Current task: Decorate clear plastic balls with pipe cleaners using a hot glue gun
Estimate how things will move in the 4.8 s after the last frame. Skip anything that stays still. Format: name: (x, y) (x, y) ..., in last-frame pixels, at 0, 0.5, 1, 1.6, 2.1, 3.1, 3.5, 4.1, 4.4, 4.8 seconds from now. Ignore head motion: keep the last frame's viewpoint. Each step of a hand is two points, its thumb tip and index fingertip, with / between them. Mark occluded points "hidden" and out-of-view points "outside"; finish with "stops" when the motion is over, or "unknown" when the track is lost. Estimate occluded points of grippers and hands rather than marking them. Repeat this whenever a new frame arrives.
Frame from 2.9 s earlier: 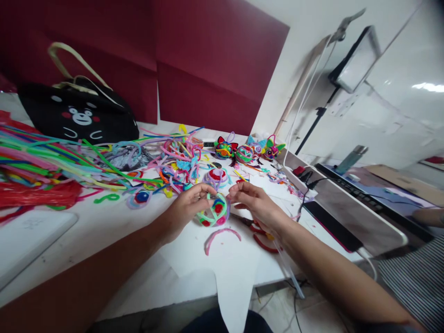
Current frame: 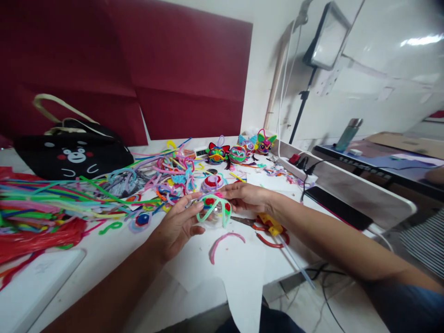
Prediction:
yellow hot glue gun: (271, 224) (271, 224) (271, 224) (268, 216) (269, 215) (243, 232) (242, 235) (239, 235) stops
right hand: (219, 198)/(217, 198) (218, 198)/(218, 199) (241, 186)/(237, 183) (289, 227)/(270, 212) (284, 224)/(271, 213) (253, 243)/(241, 225) (254, 249)/(241, 226) (250, 248)/(239, 226) (249, 249)/(237, 227) (252, 245)/(237, 228)

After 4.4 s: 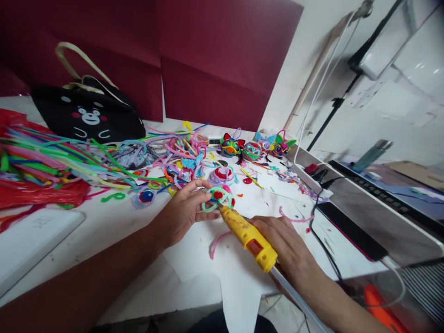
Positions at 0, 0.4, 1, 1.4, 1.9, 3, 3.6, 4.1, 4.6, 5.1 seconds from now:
clear plastic ball with green pipe cleaner decoration: (218, 201) (218, 201) (218, 201) (218, 201) (218, 201) (221, 203) (220, 203) (219, 205) (216, 207) (214, 210)
yellow hot glue gun: (248, 238) (247, 238) (248, 239) (250, 239) (249, 239) (282, 226) (273, 230) (267, 249) stops
left hand: (214, 195)/(210, 188) (213, 195)/(209, 189) (213, 196)/(209, 189) (214, 196)/(210, 190) (213, 196)/(209, 190) (215, 197)/(211, 190) (216, 197)/(212, 190) (218, 198)/(213, 192) (218, 200)/(215, 195) (217, 201)/(214, 196)
right hand: (257, 253)/(247, 227) (260, 250)/(247, 228) (264, 247)/(248, 231) (262, 248)/(248, 234) (263, 249)/(248, 232) (294, 237)/(283, 219) (291, 236)/(272, 220) (259, 227)/(251, 225) (227, 211)/(224, 211) (224, 208)/(222, 210)

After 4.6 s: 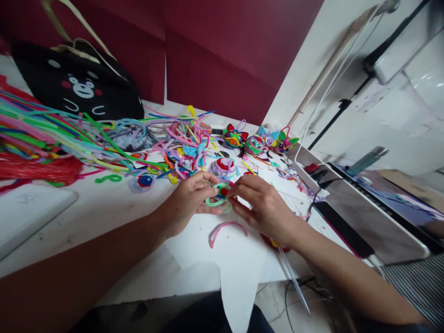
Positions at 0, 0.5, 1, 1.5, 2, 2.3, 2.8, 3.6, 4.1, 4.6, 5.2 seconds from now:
clear plastic ball with green pipe cleaner decoration: (220, 196) (217, 199) (217, 201) stops

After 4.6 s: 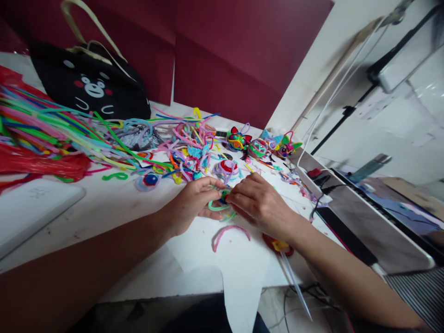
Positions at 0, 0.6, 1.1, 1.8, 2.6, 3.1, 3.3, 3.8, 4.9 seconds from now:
clear plastic ball with green pipe cleaner decoration: (221, 203) (222, 204) (225, 203) (227, 202) (227, 200) (223, 198) (222, 199) (223, 198) (226, 213)
left hand: (223, 194)/(225, 189) (226, 194)/(227, 188) (232, 197)/(229, 187) (233, 198)/(229, 185) (228, 191)/(228, 183) (225, 191)/(227, 183) (225, 192)/(226, 184) (224, 191)/(227, 182) (225, 195)/(230, 184)
right hand: (229, 203)/(229, 204) (229, 199)/(230, 203) (232, 198)/(230, 200) (234, 198)/(231, 198) (238, 194)/(231, 191) (231, 213)/(225, 190) (230, 216)/(224, 190) (230, 218)/(225, 187) (245, 196)/(232, 187)

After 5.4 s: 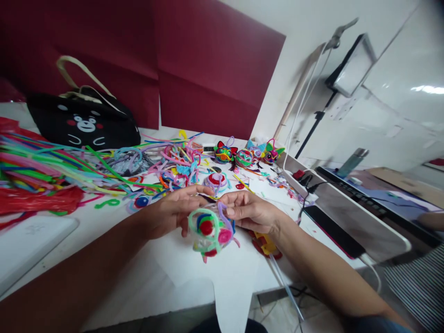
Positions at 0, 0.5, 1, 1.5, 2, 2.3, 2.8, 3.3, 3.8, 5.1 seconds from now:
clear plastic ball with green pipe cleaner decoration: (211, 229) (220, 191) (212, 185) (197, 169) (182, 157) (182, 158) (187, 164) (192, 171) (199, 189) hidden
short blue pipe cleaner piece: hidden hidden hidden hidden hidden hidden hidden (228, 189) (231, 182) (245, 202)
left hand: (202, 204)/(212, 194) (201, 191)/(207, 196) (197, 184)/(195, 185) (183, 174)/(183, 174) (166, 164)/(167, 163) (166, 164)/(165, 163) (172, 170)/(172, 168) (179, 174)/(173, 174) (190, 185)/(185, 187) (238, 211)/(242, 196)
right hand: (227, 215)/(220, 209) (240, 190)/(231, 185) (238, 185)/(234, 182) (229, 209)/(228, 211) (245, 187)/(235, 187) (230, 191)/(220, 193) (226, 205)/(225, 204) (237, 193)/(231, 190) (239, 180)/(235, 183) (256, 201)/(251, 206)

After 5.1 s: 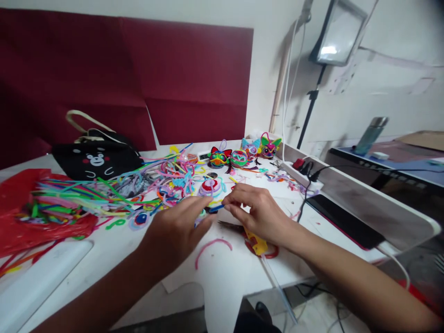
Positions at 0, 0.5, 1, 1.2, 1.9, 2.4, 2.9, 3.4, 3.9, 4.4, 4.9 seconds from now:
clear plastic ball with green pipe cleaner decoration: hidden (185, 223) (185, 223) (185, 223) (185, 223) (190, 218) (189, 216) (196, 212) (208, 208) (207, 211) (197, 216)
short blue pipe cleaner piece: (216, 209) (214, 218) (211, 220) (212, 223) (211, 223) (226, 216) (221, 213) (215, 180) (215, 179) (213, 182) (204, 194)
left hand: (210, 219)/(212, 203) (209, 231)/(219, 224) (210, 231)/(212, 221) (206, 235)/(211, 225) (208, 234)/(208, 217) (194, 231)/(184, 203) (191, 226)/(183, 199) (198, 226)/(185, 190) (208, 225)/(193, 189) (188, 212)/(198, 213) (188, 212)/(192, 215)
right hand: (228, 206)/(223, 212) (221, 224)/(215, 229) (219, 225)/(213, 227) (217, 227)/(213, 231) (222, 224)/(218, 228) (235, 217)/(232, 221) (229, 216)/(228, 220) (211, 185)/(218, 184) (209, 184)/(215, 185) (208, 187)/(215, 187) (207, 195)/(209, 196)

